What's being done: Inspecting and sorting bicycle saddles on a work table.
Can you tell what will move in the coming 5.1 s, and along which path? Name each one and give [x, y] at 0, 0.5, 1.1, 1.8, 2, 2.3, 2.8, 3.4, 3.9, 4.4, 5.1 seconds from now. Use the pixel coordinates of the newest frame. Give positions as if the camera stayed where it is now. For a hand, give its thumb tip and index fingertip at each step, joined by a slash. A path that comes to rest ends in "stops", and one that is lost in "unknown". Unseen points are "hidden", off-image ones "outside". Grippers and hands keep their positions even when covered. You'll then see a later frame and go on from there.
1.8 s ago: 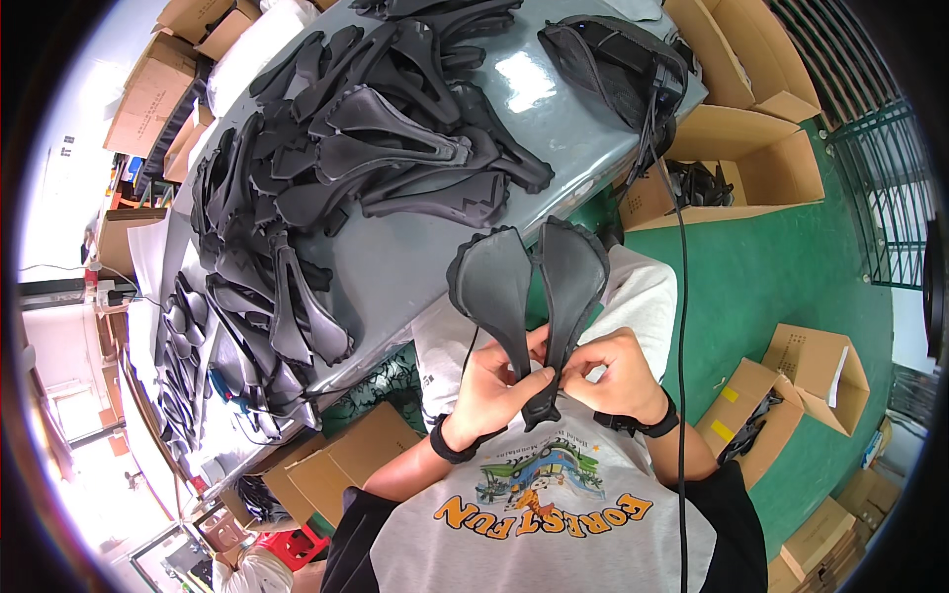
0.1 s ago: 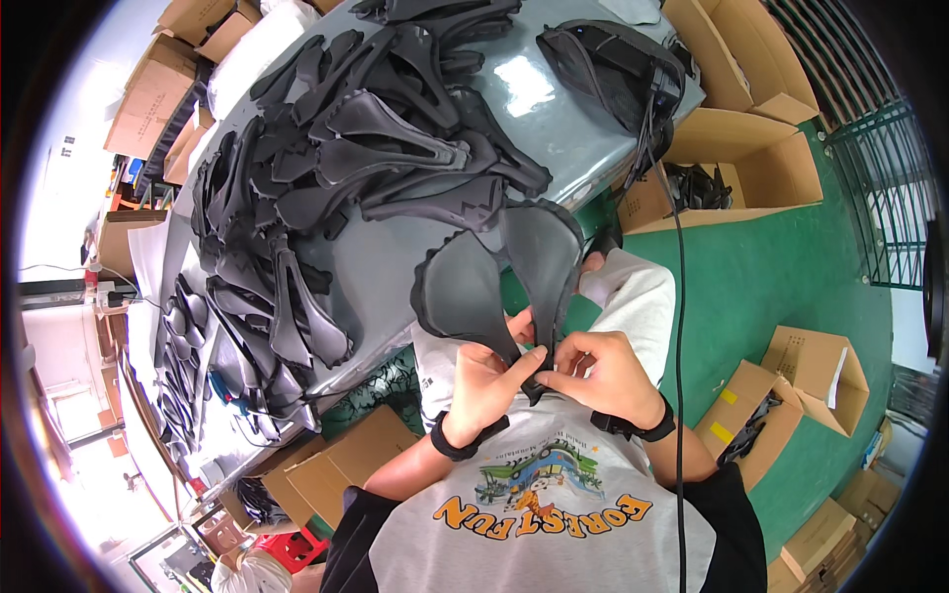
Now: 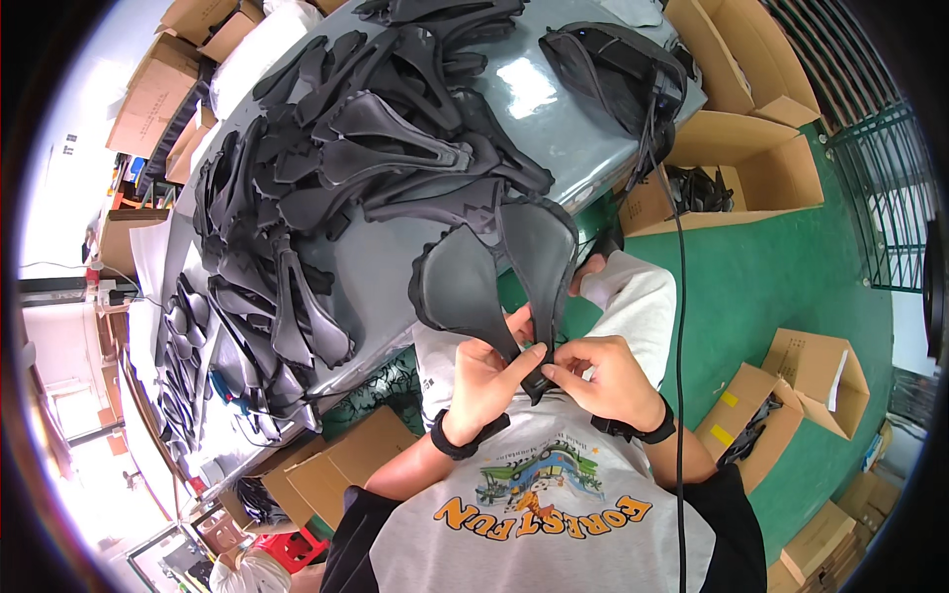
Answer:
black bicycle saddle cover: [509, 291] [490, 278] [491, 276] [481, 284] [481, 280] [327, 233] [287, 189] [301, 223] stops
black zippered bag: [615, 77] [615, 77] [615, 77] [615, 77] [615, 77] [615, 77] [615, 77] [615, 77] [615, 77] [620, 73] [646, 72]
left hand: [539, 352]/[533, 304] [534, 335]/[519, 288] [538, 332]/[520, 286] [529, 334]/[512, 288] [527, 332]/[506, 286] [388, 258]/[378, 233] [338, 193]/[333, 189] [377, 249]/[328, 220] [326, 292]/[282, 268] [257, 434]/[238, 410] [348, 363]/[336, 344]
right hand: [549, 373]/[561, 369] [564, 352]/[566, 348] [565, 343]/[566, 342] [568, 338]/[560, 340] [569, 337]/[551, 332] [566, 346]/[560, 335] [575, 353]/[571, 339] [566, 362]/[562, 345] [707, 283]/[709, 272] [657, 123]/[669, 130] [634, 163]/[633, 171]

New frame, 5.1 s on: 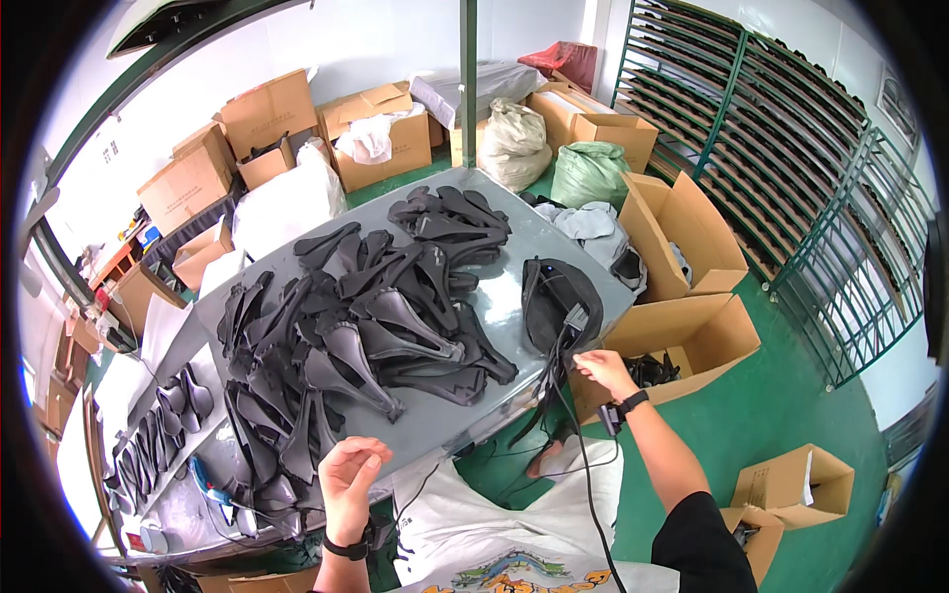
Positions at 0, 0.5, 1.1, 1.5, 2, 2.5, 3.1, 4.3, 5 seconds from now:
left hand: [378, 459]/[375, 444] [204, 423]/[200, 403] [495, 452]/[492, 435] [187, 413]/[183, 388] [404, 454]/[399, 434] [485, 445]/[482, 423] [414, 434]/[409, 419] [247, 448]/[256, 438] [269, 456]/[274, 443]
right hand: [579, 356]/[579, 362] [730, 354]/[728, 350] [594, 442]/[596, 436] [803, 387]/[803, 384] [652, 411]/[653, 405] [598, 423]/[599, 413] [650, 409]/[650, 402] [749, 422]/[750, 417] [731, 413]/[732, 409]

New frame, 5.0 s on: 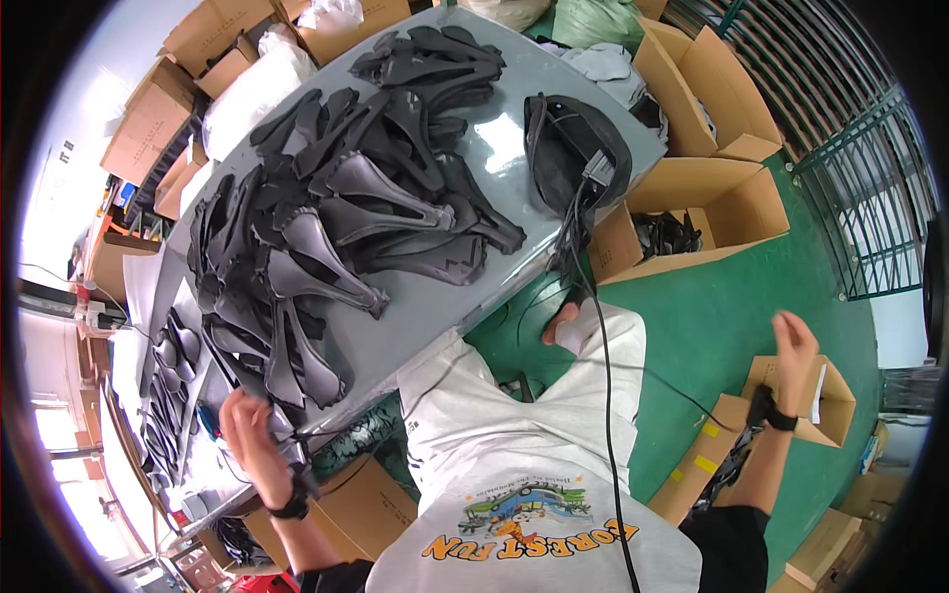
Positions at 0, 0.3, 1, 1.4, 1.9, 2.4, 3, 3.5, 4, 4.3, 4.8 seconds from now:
left hand: [242, 404]/[246, 384] [342, 357]/[331, 328] [305, 354]/[280, 327] [215, 399]/[192, 388] [310, 326]/[280, 302] [239, 384]/[230, 380] [267, 387]/[257, 381] [273, 391]/[263, 385] [356, 312]/[339, 301] [445, 318]/[426, 302] [384, 324]/[346, 304]
right hand: [774, 315]/[775, 309] [703, 291]/[704, 276] [729, 295]/[731, 285] [821, 331]/[814, 327] [740, 273]/[733, 267] [802, 336]/[793, 339] [773, 323]/[762, 333] [767, 330]/[756, 339] [719, 279]/[704, 288] [643, 311]/[643, 318] [690, 261]/[683, 265]

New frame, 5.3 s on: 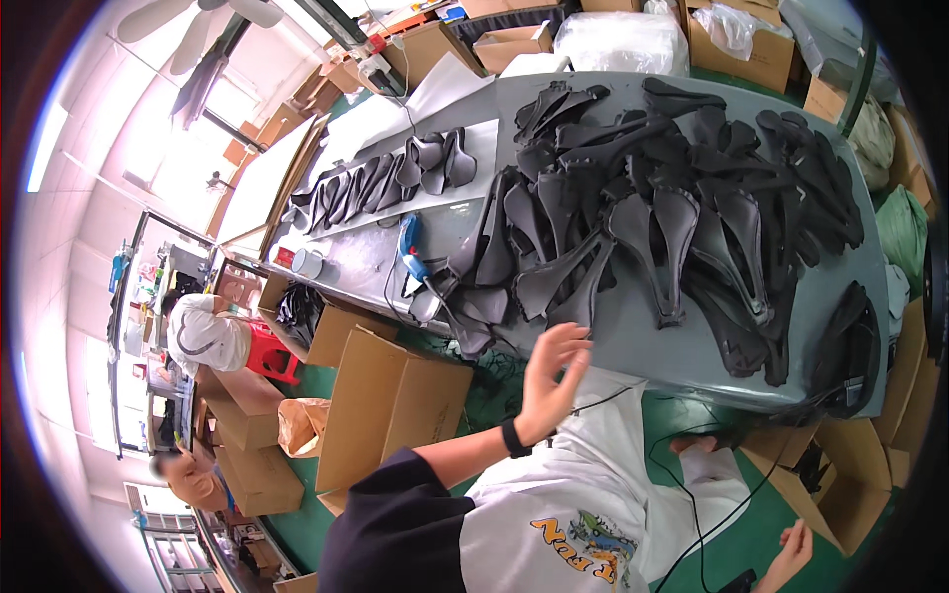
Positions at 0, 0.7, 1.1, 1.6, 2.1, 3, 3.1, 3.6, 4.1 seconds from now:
left hand: [593, 355]/[584, 324] [681, 413]/[690, 387] [630, 375]/[641, 304] [564, 407]/[563, 372] [747, 358]/[748, 324] [574, 401]/[575, 383] [518, 340]/[507, 340] [686, 468]/[706, 439] [600, 245]/[594, 205]
right hand: [806, 522]/[800, 523] [795, 507]/[789, 506] unknown

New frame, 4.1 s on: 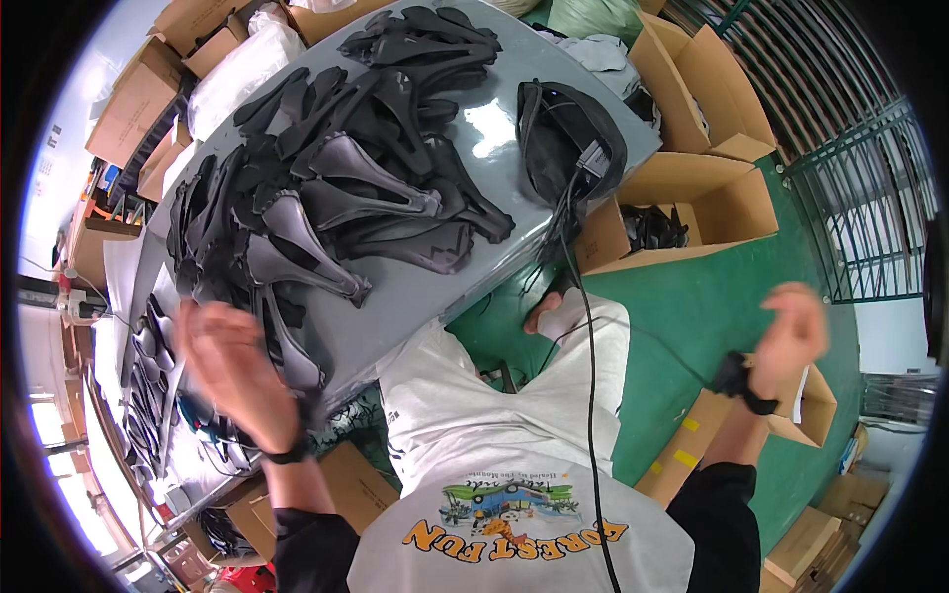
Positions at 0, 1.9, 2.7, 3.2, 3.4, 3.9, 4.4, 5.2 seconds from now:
left hand: [207, 331]/[190, 301] [263, 363]/[256, 331] [268, 361]/[260, 328] [271, 359]/[263, 328] unknown
right hand: [801, 304]/[783, 304] [711, 332]/[705, 338] [709, 333]/[704, 337] [708, 331]/[702, 337] [708, 332]/[702, 338] [706, 332]/[699, 336] [703, 333]/[697, 336] [669, 314]/[668, 319]

